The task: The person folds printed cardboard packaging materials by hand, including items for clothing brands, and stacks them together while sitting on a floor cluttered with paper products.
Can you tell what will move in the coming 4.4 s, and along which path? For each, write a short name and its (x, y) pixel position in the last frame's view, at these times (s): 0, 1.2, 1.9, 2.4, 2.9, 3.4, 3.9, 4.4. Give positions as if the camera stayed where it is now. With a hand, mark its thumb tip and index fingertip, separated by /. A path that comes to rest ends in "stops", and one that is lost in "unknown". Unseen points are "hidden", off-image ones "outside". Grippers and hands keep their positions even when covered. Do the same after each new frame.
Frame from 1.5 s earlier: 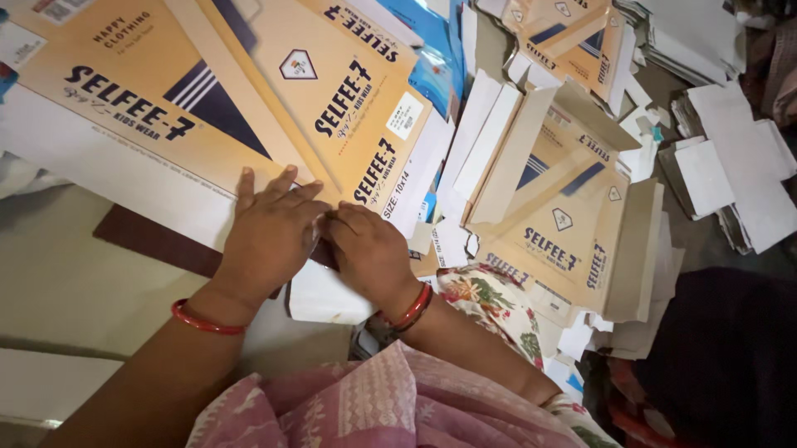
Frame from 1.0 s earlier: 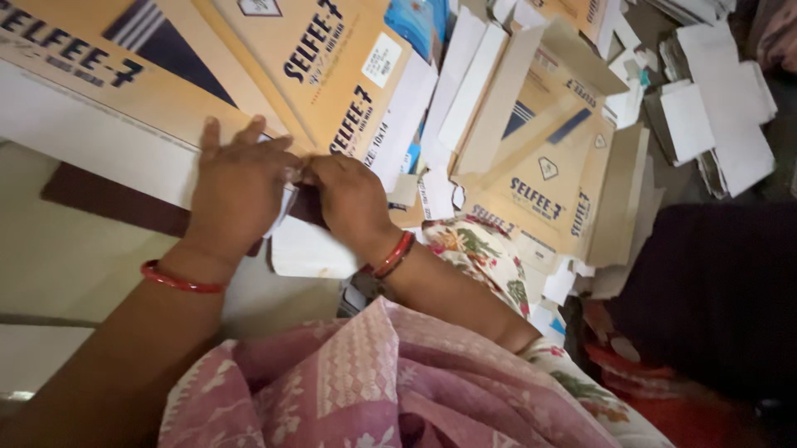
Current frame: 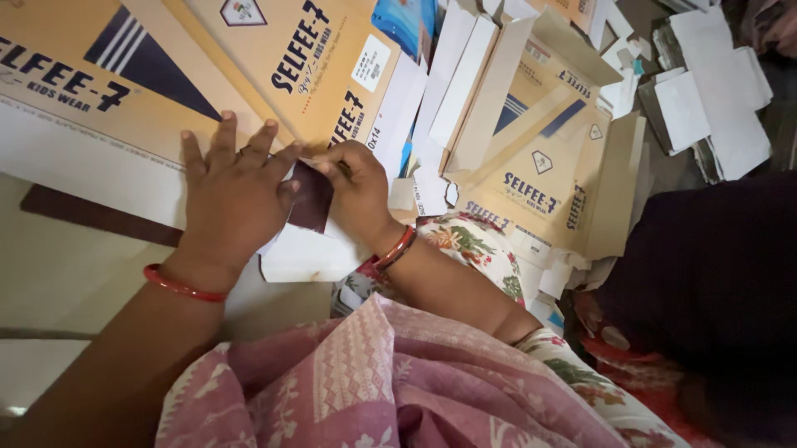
yellow SELFEE-7 flat carton: (181, 50) (176, 54) (168, 44) (159, 47) (175, 47) (170, 31) (179, 8) (242, 39)
small torn cardboard tab: hidden hidden (256, 165) (313, 180) (367, 194) (355, 245) stops
left hand: (292, 187)/(294, 148) (312, 194)/(313, 183) (248, 134)/(248, 137) (318, 188)/(301, 162) (298, 143)/(289, 123) outside outside (228, 177)/(233, 168)
right hand: (318, 167)/(313, 164) (336, 175)/(322, 166) (316, 182)/(295, 165) (299, 201)/(306, 169) (375, 179)/(363, 179) (324, 196)/(323, 209) (341, 153)/(361, 102) (331, 144)/(351, 95)

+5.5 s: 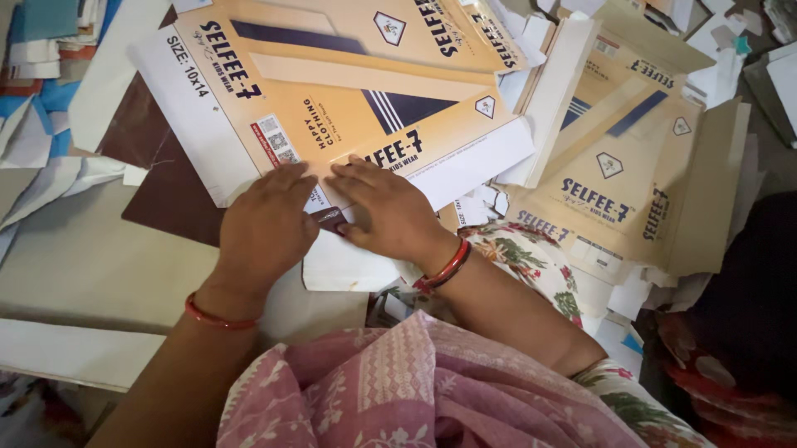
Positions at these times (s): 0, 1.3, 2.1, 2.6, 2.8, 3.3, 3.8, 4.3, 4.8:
left hand: (302, 214)/(311, 181) (313, 206)/(325, 181) (314, 203)/(320, 184) (316, 201)/(344, 171) (319, 204)/(342, 179) (333, 192)/(335, 177) (330, 185)/(325, 187) (317, 165)/(312, 162) (296, 190)/(296, 164)
right hand: (346, 233)/(332, 178) (338, 226)/(336, 179) (344, 223)/(336, 180) (338, 207)/(340, 175) (338, 197)/(343, 171) (341, 197)/(344, 180) (340, 204)/(342, 179) (335, 192)/(338, 179) (331, 208)/(331, 171)

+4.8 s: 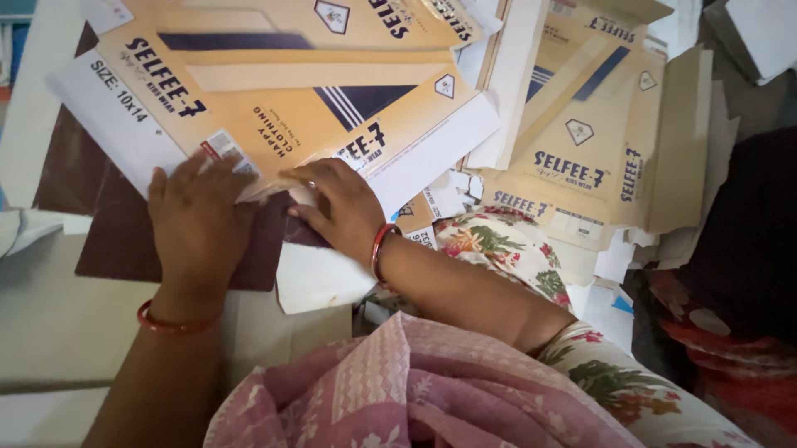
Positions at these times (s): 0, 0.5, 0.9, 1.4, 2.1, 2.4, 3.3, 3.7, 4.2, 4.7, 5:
yellow SELFEE-7 flat carton: (286, 68) (280, 80) (289, 96) (291, 101) (304, 93) (303, 102) (307, 104) (306, 105) (325, 95) (88, 123) (51, 148)
small torn cardboard tab: hidden hidden hidden hidden (337, 189) (351, 196) (331, 176) (366, 142) (361, 134) (365, 135) (376, 130)
left hand: (250, 199)/(245, 172) (243, 215)/(247, 209) (269, 234)/(266, 241) (269, 231)/(274, 229) (279, 220)/(287, 218) (278, 216)/(283, 214) (322, 204)/(304, 205) (254, 141)/(239, 124) (171, 47)/(145, 32) (113, 112)/(125, 109) (94, 198)/(113, 186)
right hand: (290, 213)/(282, 175) (306, 220)/(296, 217) (300, 224)/(286, 209) (303, 226)/(293, 221) (348, 158)/(343, 160) (352, 156)/(354, 152) (333, 180)/(341, 173) (374, 134)/(376, 137) (363, 132)/(369, 135) (369, 128)/(376, 130) (375, 123)/(386, 115)

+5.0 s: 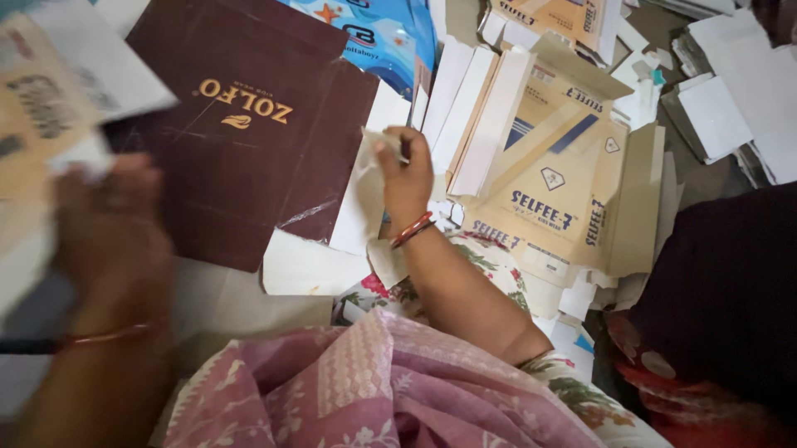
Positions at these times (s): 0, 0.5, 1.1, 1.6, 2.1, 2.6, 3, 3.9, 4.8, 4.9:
yellow SELFEE-7 flat carton: (44, 118) (149, 115) (185, 111) (178, 117) (189, 119) (191, 117) (191, 116) (194, 121) (207, 122) (208, 121)
small torn cardboard tab: (380, 148) (436, 184) stops
small torn cardboard tab: hidden hidden hidden hidden (334, 188) (330, 195) (333, 198) (320, 190) (307, 186) (306, 184)
left hand: (79, 176)/(100, 166) (296, 194)/(307, 224) (283, 193)/(274, 151) (298, 199)/(269, 151) (305, 203)/(275, 152) (306, 211)/(316, 181) (315, 211)/(318, 197) (312, 194)/(302, 190) (298, 177)/(295, 179) (295, 175)/(291, 180)
right hand: (380, 141)/(391, 135) (306, 200)/(297, 174) (320, 215)/(311, 202) (315, 222)/(305, 206) (337, 193)/(337, 189) (333, 202)/(336, 193) (343, 196)/(336, 192) (340, 187)/(327, 172) (323, 184)/(331, 171) (320, 185)/(327, 168)

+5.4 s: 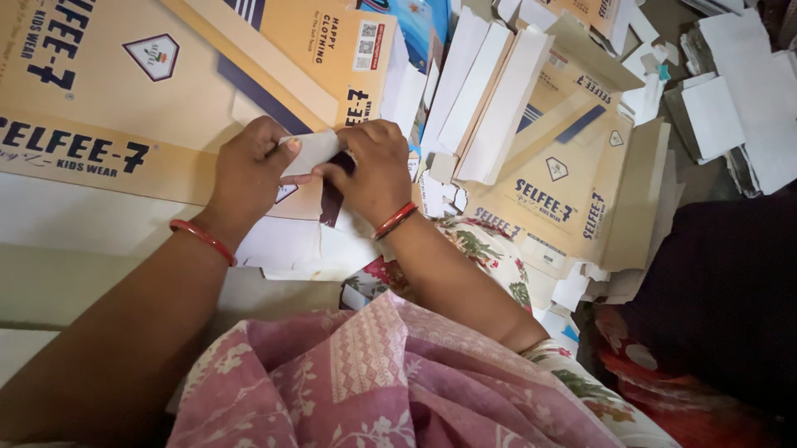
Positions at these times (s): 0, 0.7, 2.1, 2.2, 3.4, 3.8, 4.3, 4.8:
yellow SELFEE-7 flat carton: (212, 72) (214, 75) (231, 76) (230, 79) (204, 73) (218, 73) stops
small torn cardboard tab: (311, 152) (338, 173) (371, 170) (368, 169) (336, 159) (347, 161) (325, 155) (346, 166)
left hand: (296, 140)/(296, 145) (331, 195)/(339, 134) (346, 180)/(352, 151) (345, 181)/(355, 152) (329, 168)/(325, 158) (343, 162)/(341, 157) (324, 146)/(321, 144) (325, 137)/(330, 131)
right hand: (321, 170)/(339, 144) (340, 179)/(336, 161) (379, 154)/(377, 158) (370, 157)/(371, 161) (364, 161)/(359, 139) (357, 161)/(354, 153) (346, 170)/(347, 149) (354, 180)/(361, 158)

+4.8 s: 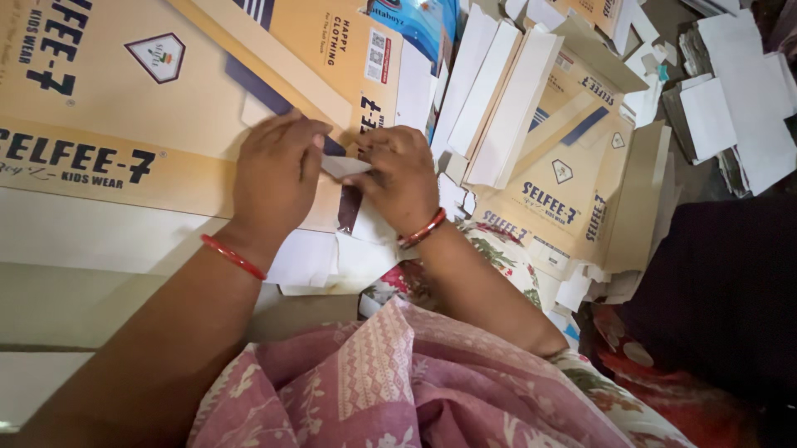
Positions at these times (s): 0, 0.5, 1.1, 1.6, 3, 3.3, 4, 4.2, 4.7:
yellow SELFEE-7 flat carton: (214, 75) (228, 73) (215, 65) (224, 71) (245, 94) (378, 44) (543, 146) (549, 150) (546, 139)
small torn cardboard tab: (344, 165) (443, 118) (417, 132) (462, 124) (439, 144) stops
left hand: (323, 137)/(328, 131) (355, 189)/(334, 125) (137, 112)/(99, 80) (17, 116)/outside unknown
right hand: (352, 180)/(360, 158) (431, 122)/(431, 116) (420, 119)/(405, 123) (469, 112)/(466, 126) (383, 125)/(394, 109) (522, 132)/(535, 127) (521, 245)/(523, 250) (514, 246)/(517, 253) (527, 223)/(529, 230)

